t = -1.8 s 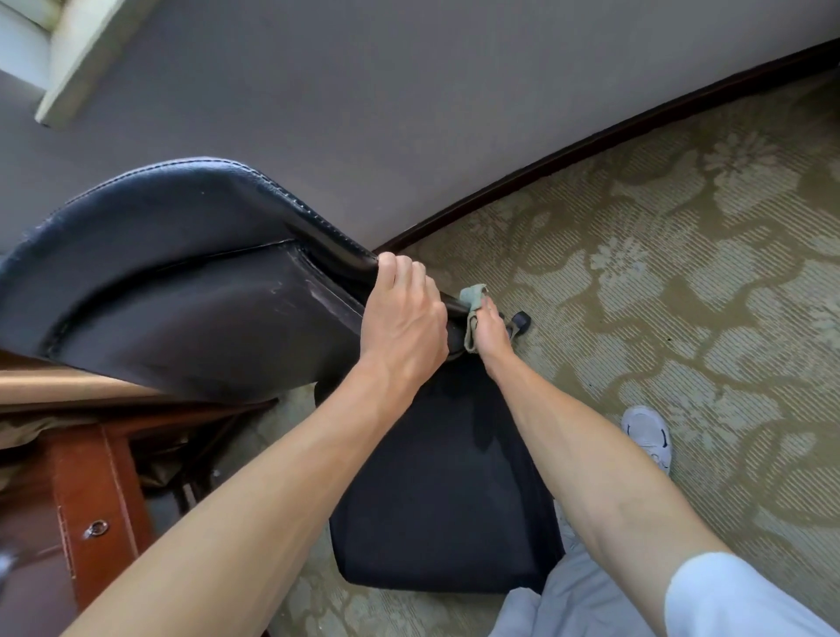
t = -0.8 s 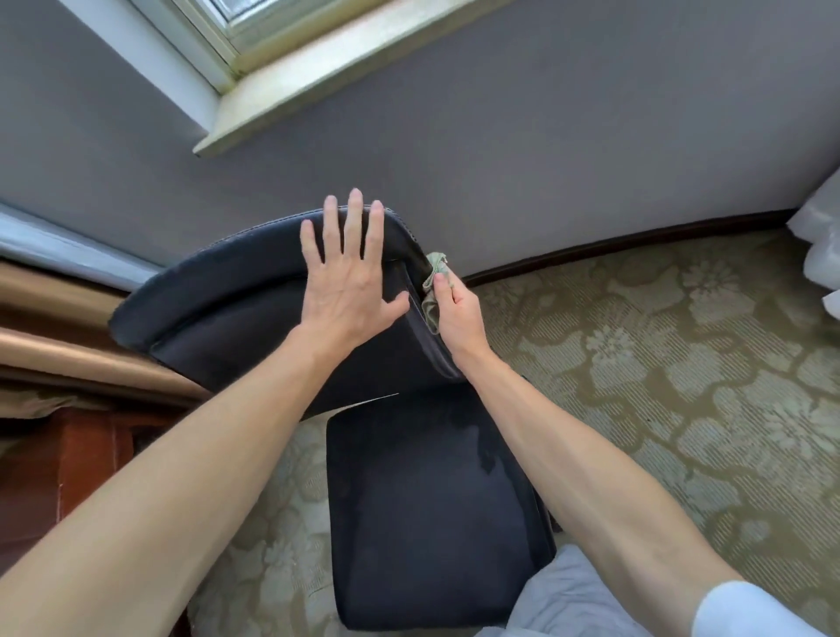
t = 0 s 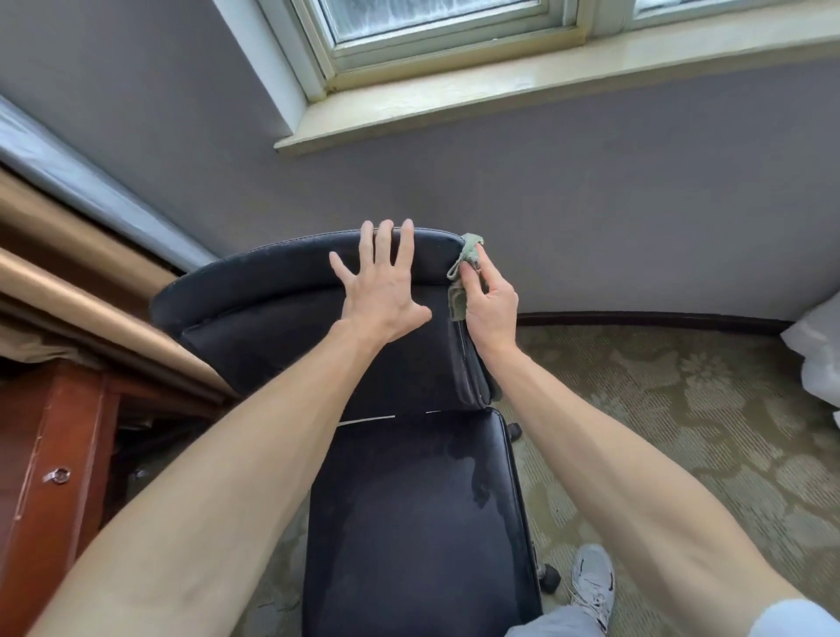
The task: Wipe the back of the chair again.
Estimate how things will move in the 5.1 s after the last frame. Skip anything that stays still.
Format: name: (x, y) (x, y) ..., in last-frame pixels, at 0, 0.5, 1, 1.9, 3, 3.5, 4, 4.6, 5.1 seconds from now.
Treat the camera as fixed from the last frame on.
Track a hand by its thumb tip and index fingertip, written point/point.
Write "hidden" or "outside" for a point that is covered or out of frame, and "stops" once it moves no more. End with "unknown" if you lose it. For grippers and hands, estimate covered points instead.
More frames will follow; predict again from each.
green cleaning cloth: (463, 263) (461, 243) (479, 256) (462, 303) (481, 319) (469, 333) (468, 370) (467, 394) (467, 411)
black leather office chair: (394, 381) (397, 382) (374, 392) (372, 387) (429, 405) (439, 428) (434, 424) (428, 427) (423, 433)
left hand: (418, 306)/(406, 221) (432, 315)/(414, 224) (413, 327)/(425, 233) (422, 330)/(431, 237) (475, 277)/(443, 231) (476, 278)/(440, 229) (448, 324)/(427, 290) (455, 329)/(431, 291) (456, 328)/(432, 291)
right hand: (464, 265)/(471, 246) (461, 266)/(468, 237) (462, 295)/(468, 266) (449, 327)/(454, 301) (480, 343)/(459, 320) (475, 345)/(460, 334) (475, 383)/(462, 372) (481, 400)/(465, 394) (482, 415)/(463, 411)

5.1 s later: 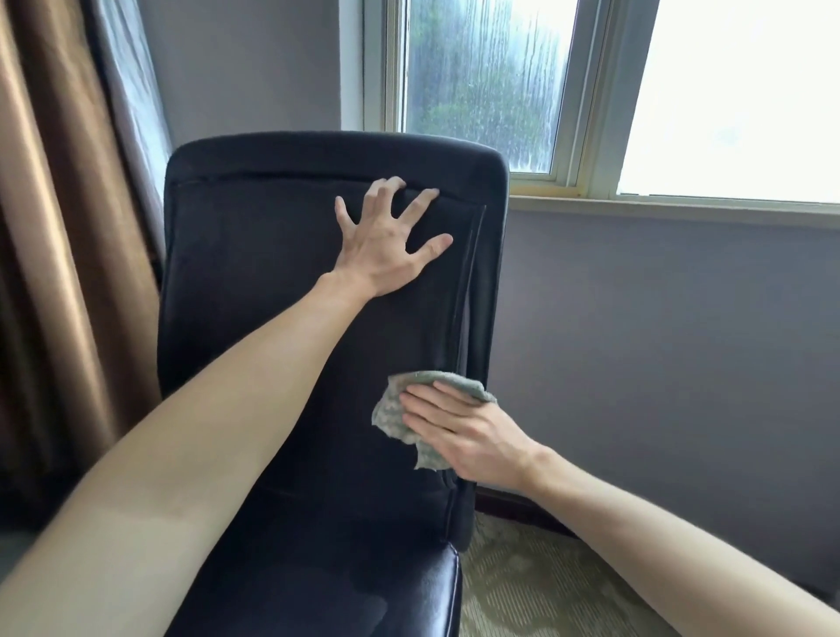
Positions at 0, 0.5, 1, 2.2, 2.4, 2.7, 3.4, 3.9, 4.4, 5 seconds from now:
green cleaning cloth: (413, 407) (413, 377) (411, 431) (415, 432) (417, 444) (409, 437) (429, 434) (455, 317) (452, 324) (458, 383)
black leather office chair: (335, 427) (331, 431) (333, 447) (334, 466) (333, 470) (331, 470) (327, 469) (328, 456) (336, 447) (330, 456)
left hand: (444, 234)/(431, 190) (444, 235)/(429, 191) (453, 311)/(427, 241) (435, 327)/(429, 271) (436, 331)/(429, 272) (436, 331)/(427, 272) (426, 336)/(424, 280) (426, 336)/(425, 281) (433, 340)/(427, 280) (433, 340)/(427, 281)
right hand: (433, 424)/(408, 406) (425, 398)/(405, 381) (428, 458)/(404, 437) (440, 455)/(411, 443) (442, 470)/(411, 457) (432, 455)/(402, 414) (454, 431)/(434, 409) (456, 339)/(465, 308) (451, 368)/(464, 331) (447, 418)/(457, 383)

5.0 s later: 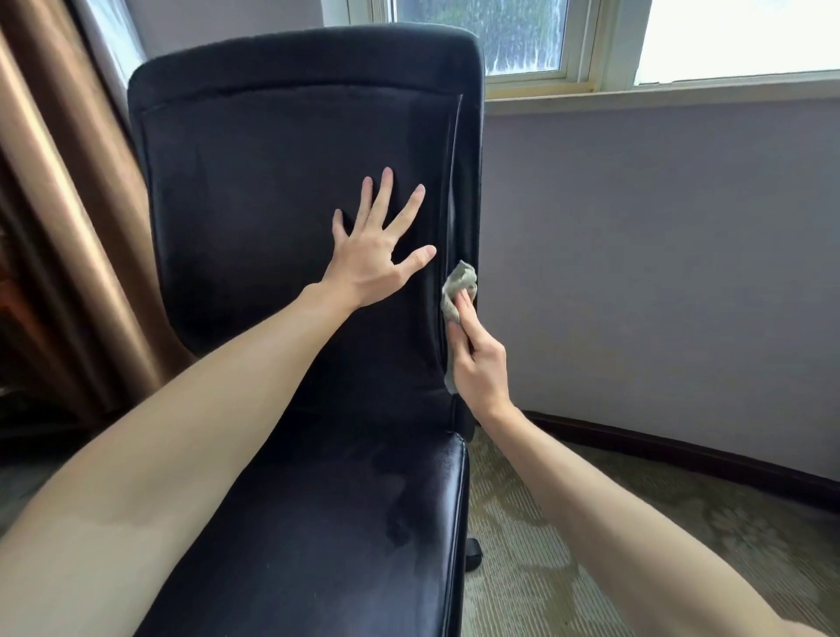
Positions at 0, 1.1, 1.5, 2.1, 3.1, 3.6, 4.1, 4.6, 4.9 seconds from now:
green cleaning cloth: (458, 289) (459, 342) (462, 366) (458, 355) (435, 422) (395, 431) (401, 442) (395, 440) (390, 444)
black leather office chair: (341, 361) (339, 366) (340, 391) (336, 416) (324, 401) stops
left hand: (430, 247)/(420, 186) (432, 250)/(419, 186) (433, 269)/(417, 204) (394, 342)/(395, 281) (390, 478)/(373, 430) (359, 460)/(365, 431) stops
right hand: (449, 323)/(458, 289) (448, 364)/(458, 336) (462, 373)/(456, 357) (450, 370)/(449, 351) (436, 436)/(433, 434) (409, 441)/(402, 422) (419, 450)/(414, 430) (406, 446)/(410, 438) (393, 452)/(404, 432)

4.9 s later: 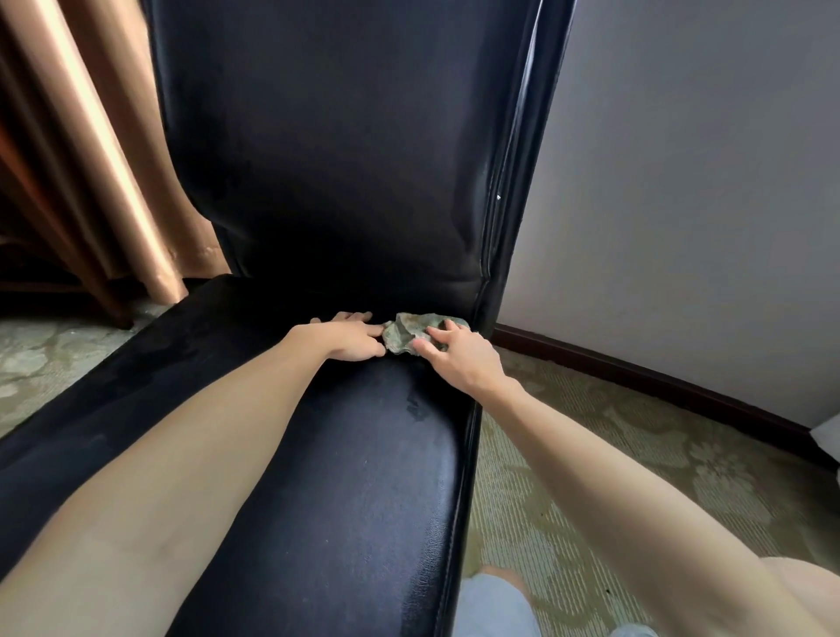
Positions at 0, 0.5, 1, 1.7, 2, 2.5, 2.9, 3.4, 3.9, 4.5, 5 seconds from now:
green cleaning cloth: (413, 332) (452, 321) (449, 314) (439, 332) (431, 322) (389, 294) (381, 304) (355, 303) (372, 311) (382, 313) (287, 298)
black leather office chair: (348, 276) (350, 277) (350, 278) (353, 274) (349, 274) (336, 265) (332, 266) (336, 263) (341, 270) (336, 267) (327, 262)
left hand: (379, 348)/(385, 323) (381, 349)/(390, 322) (380, 349)/(391, 323) (389, 350)/(393, 324) (407, 364)/(393, 320) (378, 354)/(367, 313) (355, 357)/(339, 312) (355, 359)/(336, 317) (356, 359)/(338, 313) (309, 354)/(292, 307) (303, 356)/(285, 307)
right hand: (418, 339)/(427, 324) (469, 330)/(467, 313) (458, 322)/(459, 303) (453, 336)/(453, 332) (443, 325)/(446, 320) (401, 307)/(399, 287) (394, 311)/(384, 289) (366, 311)/(358, 289) (388, 316)/(386, 302) (400, 320)/(396, 312) (303, 301)/(302, 288)

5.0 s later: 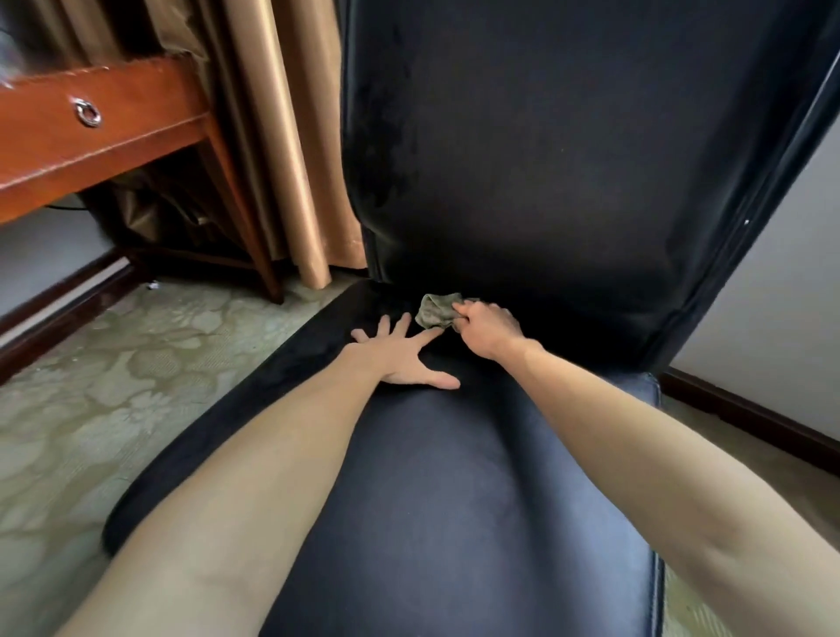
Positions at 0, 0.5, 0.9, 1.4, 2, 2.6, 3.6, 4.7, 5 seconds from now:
green cleaning cloth: (438, 311) (432, 307) (399, 294) (444, 315) (446, 316) (421, 316) (368, 306) (339, 316) (364, 320)
black leather office chair: (492, 282) (499, 272) (497, 278) (520, 283) (520, 286) (494, 284) (452, 260) (434, 271) (430, 263)
left hand: (456, 383)/(439, 322) (420, 379)/(416, 321) (422, 378)/(418, 318) (427, 379)/(423, 322) (429, 379)/(424, 323) (420, 381)/(403, 325) (354, 371)/(356, 314) (342, 380)/(326, 330) (347, 339)/(322, 317)
right hand: (456, 317)/(454, 301) (451, 312)/(449, 304) (418, 301)/(417, 288) (457, 327)/(455, 303) (461, 327)/(455, 303) (441, 323)/(430, 302) (388, 307)/(380, 292) (359, 321)/(346, 305) (377, 335)/(371, 288)

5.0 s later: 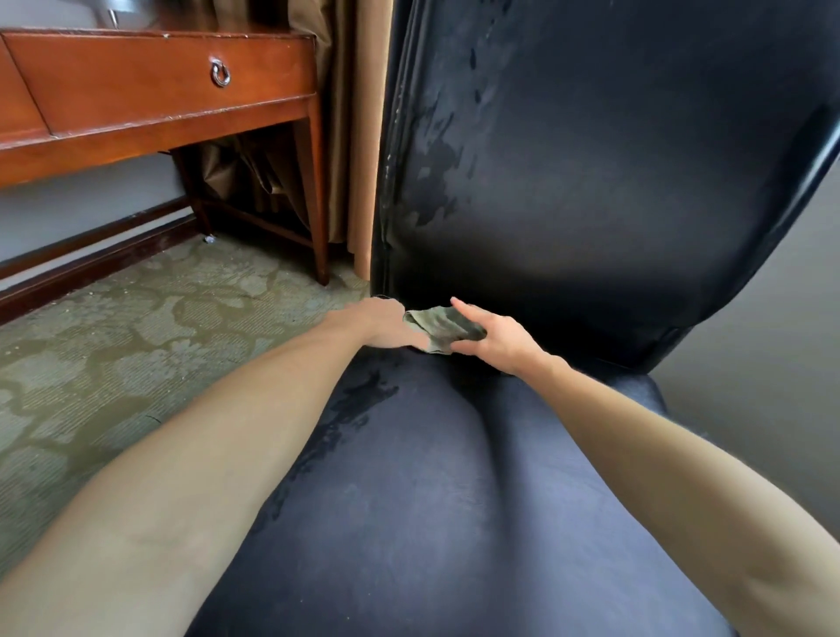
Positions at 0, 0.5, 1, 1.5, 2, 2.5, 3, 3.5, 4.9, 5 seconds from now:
green cleaning cloth: (442, 327) (457, 325) (439, 342) (394, 289) outside outside outside outside outside outside
black leather office chair: (518, 289) (528, 292) (496, 286) (484, 262) (484, 262) (488, 218) (485, 220) (512, 217) (579, 171) (582, 170)
left hand: (427, 341)/(400, 314) (475, 342)/(463, 321) (436, 356)/(430, 339) (367, 297)/(379, 280) (294, 14)/outside outside (334, 4)/outside outside outside outside
right hand: (451, 344)/(453, 298) (479, 363)/(491, 328) (470, 369)/(457, 337) (460, 315)/(438, 293) (410, 111)/(389, 75) outside (407, 8)/outside outside outside outside

